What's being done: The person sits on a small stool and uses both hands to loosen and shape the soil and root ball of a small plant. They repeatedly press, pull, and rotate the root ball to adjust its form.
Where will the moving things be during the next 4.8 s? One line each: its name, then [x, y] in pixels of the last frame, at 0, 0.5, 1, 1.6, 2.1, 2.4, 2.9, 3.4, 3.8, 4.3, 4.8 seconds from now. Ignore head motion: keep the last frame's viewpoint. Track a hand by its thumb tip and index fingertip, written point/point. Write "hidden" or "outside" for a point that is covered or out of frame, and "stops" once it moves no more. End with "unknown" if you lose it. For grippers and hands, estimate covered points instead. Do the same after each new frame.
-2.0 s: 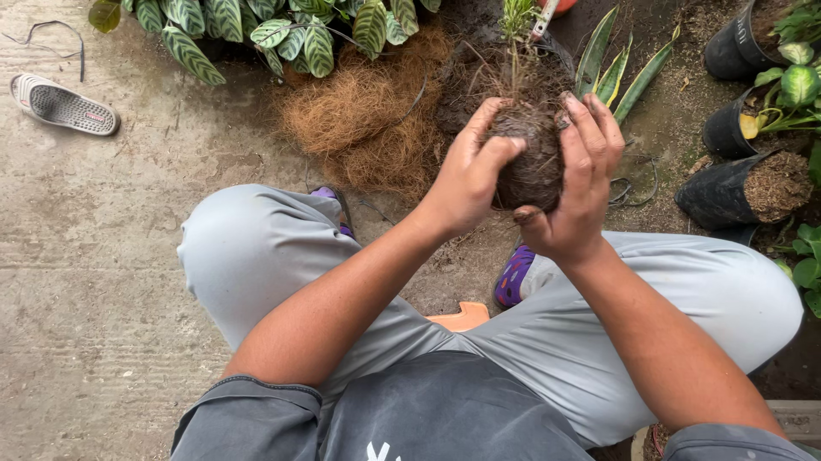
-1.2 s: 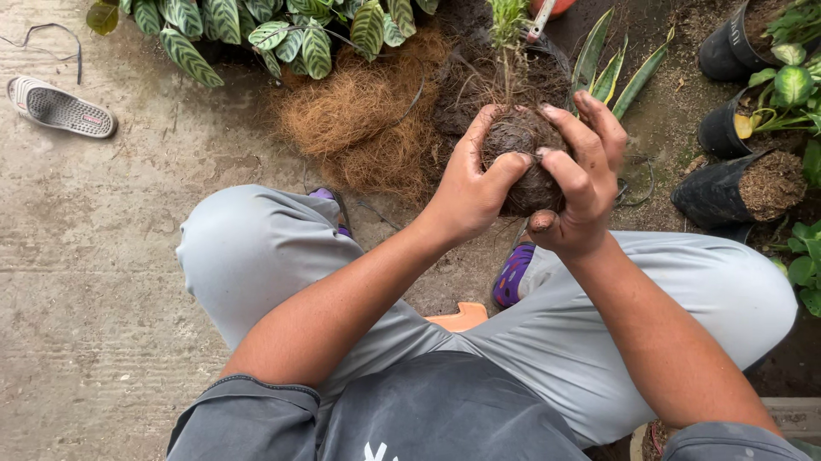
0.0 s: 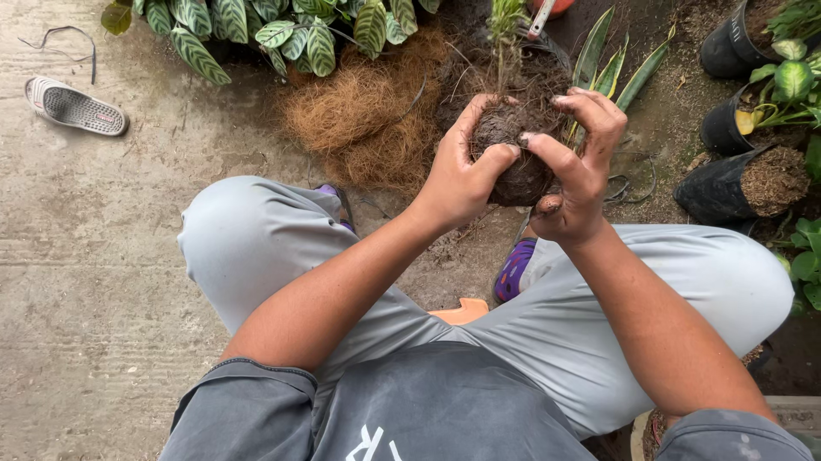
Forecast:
small plant with soil root ball: [516, 149] [504, 153] [495, 151] [513, 153] [502, 164] [492, 167] [493, 160] [502, 158] [499, 145] [493, 140] [491, 126]
left hand: [512, 149]/[515, 110] [504, 151]/[508, 124] [505, 141]/[509, 121] [488, 132]/[511, 110] [463, 115]/[510, 123] [452, 110]/[499, 115] [452, 107]/[513, 118] [432, 91]/[506, 104] [457, 91]/[512, 100] [443, 95]/[494, 81] [425, 82]/[493, 78]
right hand: [545, 195]/[530, 136] [536, 205]/[523, 146] [503, 252]/[515, 162] [560, 193]/[540, 134] [476, 241]/[492, 161] [487, 238]/[494, 152] [476, 244]/[502, 148] [511, 237]/[530, 137] [495, 173]/[512, 126] [480, 182]/[503, 120] [494, 172]/[517, 106]

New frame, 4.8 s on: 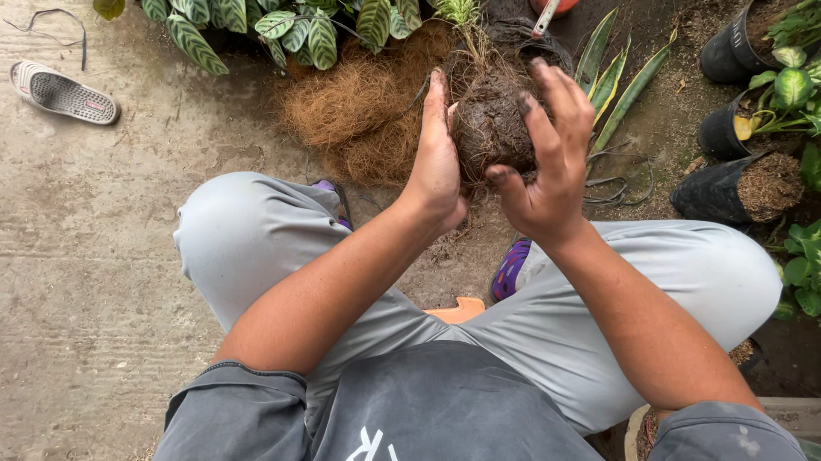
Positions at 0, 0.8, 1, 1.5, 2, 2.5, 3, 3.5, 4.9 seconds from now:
small plant with soil root ball: [496, 125] [519, 122] [518, 124] [513, 124] [508, 135] [507, 143] [512, 140] [509, 143] [504, 151]
left hand: [430, 79]/[499, 77] [513, 148]/[506, 86] [513, 149]/[502, 83] [512, 139]/[501, 83] [485, 105]/[500, 98] [497, 134]/[509, 103] [490, 133]/[506, 92] [493, 124]/[504, 100] [496, 122]/[504, 112]
right hand: [498, 171]/[523, 106] [525, 194]/[539, 123] [521, 191]/[532, 127] [518, 190]/[533, 121] [502, 190]/[528, 117] [499, 197]/[525, 129] [504, 200]/[521, 141] [503, 198]/[522, 127] [549, 207]/[528, 113]

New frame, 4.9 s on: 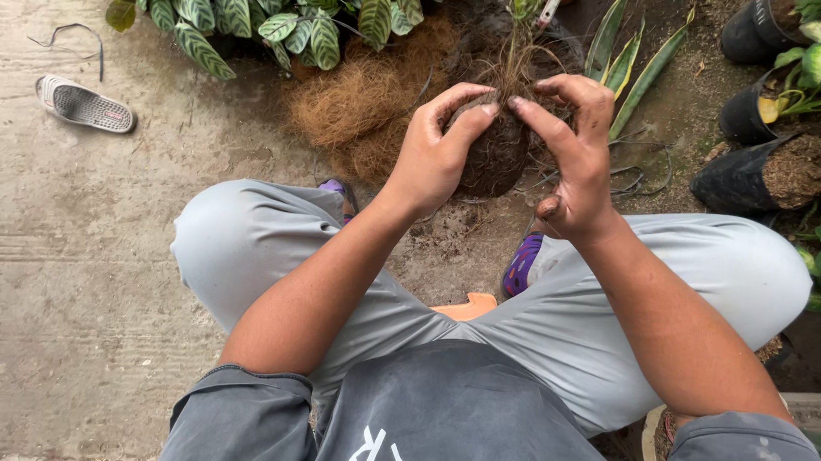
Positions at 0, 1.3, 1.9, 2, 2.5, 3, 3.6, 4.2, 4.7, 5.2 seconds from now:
small plant with soil root ball: [495, 146] [505, 157] [529, 153] [519, 147] [515, 154] [483, 124] [484, 125] [485, 128] [509, 127] [486, 136]
left hand: [486, 117]/[495, 106] [506, 136]/[502, 122] [506, 112]/[515, 123] [482, 108]/[502, 114] [487, 110]/[502, 107] [432, 88]/[460, 81] [458, 86]/[478, 78] [451, 86]/[496, 87] [489, 89]/[489, 86] [477, 121]/[479, 94]
right hand: [540, 202]/[518, 106] [537, 192]/[526, 125] [518, 199]/[552, 104] [509, 185]/[554, 93] [491, 211]/[530, 116] [514, 155]/[539, 111] [497, 165]/[538, 118] [522, 159]/[546, 129] [521, 155]/[545, 80] [499, 171]/[531, 99]

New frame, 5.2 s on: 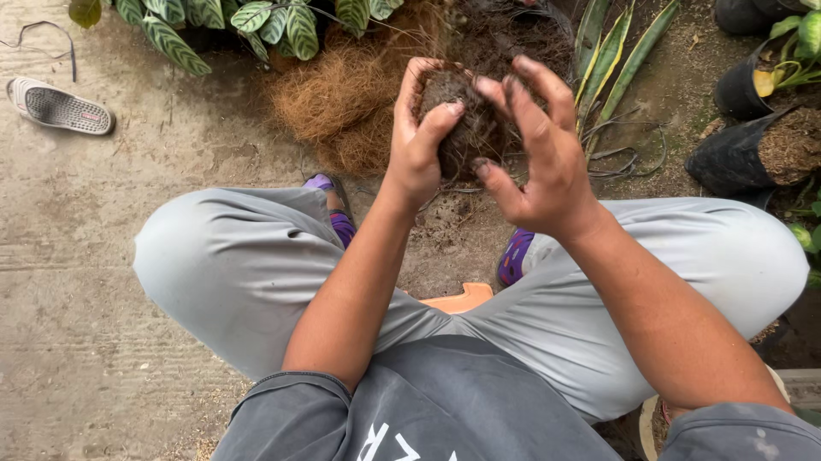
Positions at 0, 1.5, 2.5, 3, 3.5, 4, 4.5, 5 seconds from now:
small plant with soil root ball: [463, 123] [475, 131] [476, 136] [459, 139] [451, 134] [455, 142] [456, 144] [462, 131]
left hand: [453, 107]/[455, 78] [466, 119]/[465, 84] [468, 118]/[466, 93] [438, 112]/[446, 94] [451, 117]/[442, 87] [468, 134]/[453, 88] [462, 139]/[446, 81] [466, 128]/[450, 81]
right hand: [478, 161]/[507, 81] [497, 176]/[492, 108] [497, 167]/[488, 105] [486, 173]/[467, 104] [462, 203]/[471, 105] [479, 210]/[481, 114] [471, 231]/[479, 145] [487, 192]/[496, 127]

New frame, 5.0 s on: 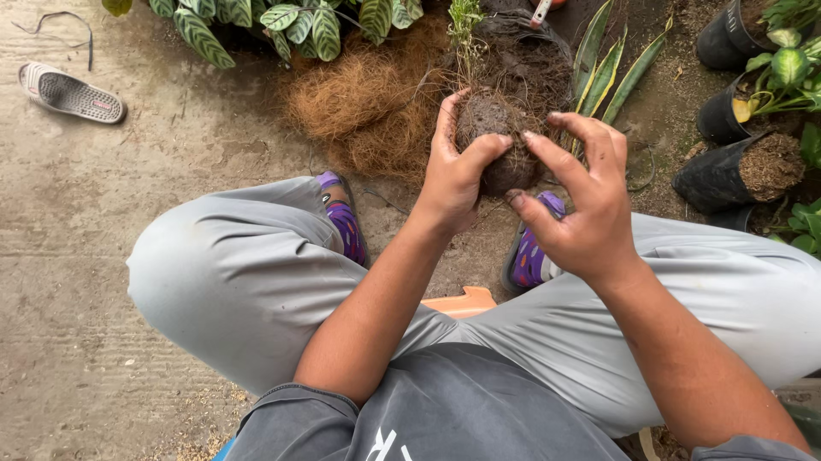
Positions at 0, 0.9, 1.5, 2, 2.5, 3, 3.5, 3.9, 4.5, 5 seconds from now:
small plant with soil root ball: [496, 143] [503, 144] [497, 152] [490, 159] [489, 158] [493, 158] [496, 150] [475, 128] [445, 177] [431, 191]
clump of dark fibrous soil: hidden hidden hidden hidden hidden hidden hidden hidden [544, 89] [522, 78]
left hand: [500, 141]/[484, 96] [511, 164]/[492, 86] [495, 156]/[489, 96] [490, 152]/[488, 102] [496, 154]/[494, 107] [486, 139]/[490, 102] [476, 112]/[474, 109] [450, 93]/[469, 97] [417, 156]/[436, 153] [398, 175]/[420, 167]
right hand: [517, 201]/[533, 141] [510, 207]/[532, 138] [493, 215]/[518, 152] [493, 223]/[523, 141] [495, 221]/[514, 148] [490, 221]/[522, 133] [556, 174]/[620, 60] [636, 41]/[624, 46] [531, 98]/[542, 76] [514, 99]/[514, 64]

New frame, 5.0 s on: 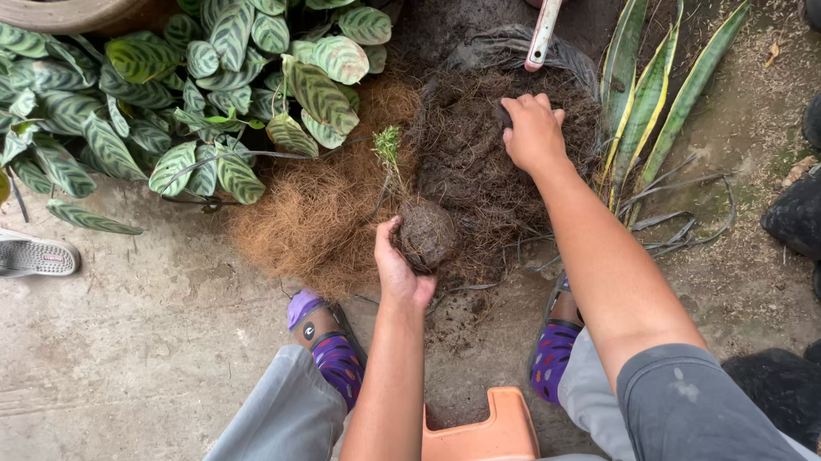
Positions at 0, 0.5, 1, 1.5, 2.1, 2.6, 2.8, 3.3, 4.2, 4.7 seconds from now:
small plant with soil root ball: [427, 233] [419, 228] [439, 202] [452, 159] [477, 132] [487, 138] [496, 137] [512, 130] [504, 127] [479, 122]
clump of dark fibrous soil: [516, 115] [543, 102] [483, 69] [520, 58] [499, 158] hidden hidden hidden hidden hidden
left hand: [393, 219]/[415, 210] [383, 211]/[406, 198] [394, 182]/[430, 165] [401, 149]/[413, 122] [437, 92]/[444, 79] [482, 116]/[473, 80] [482, 113]/[475, 72] [524, 136]/[494, 70] [501, 145]/[475, 73] [490, 132]/[455, 68]
right hand: [509, 135]/[506, 102] [559, 89]/[554, 74] [491, 88]/[492, 51] [527, 88]/[529, 33] [511, 213]/[517, 122] [500, 183]/[511, 138] [502, 202]/[550, 144] [532, 176]/[650, 83] [556, 146]/[598, 107] [528, 174]/[537, 136]

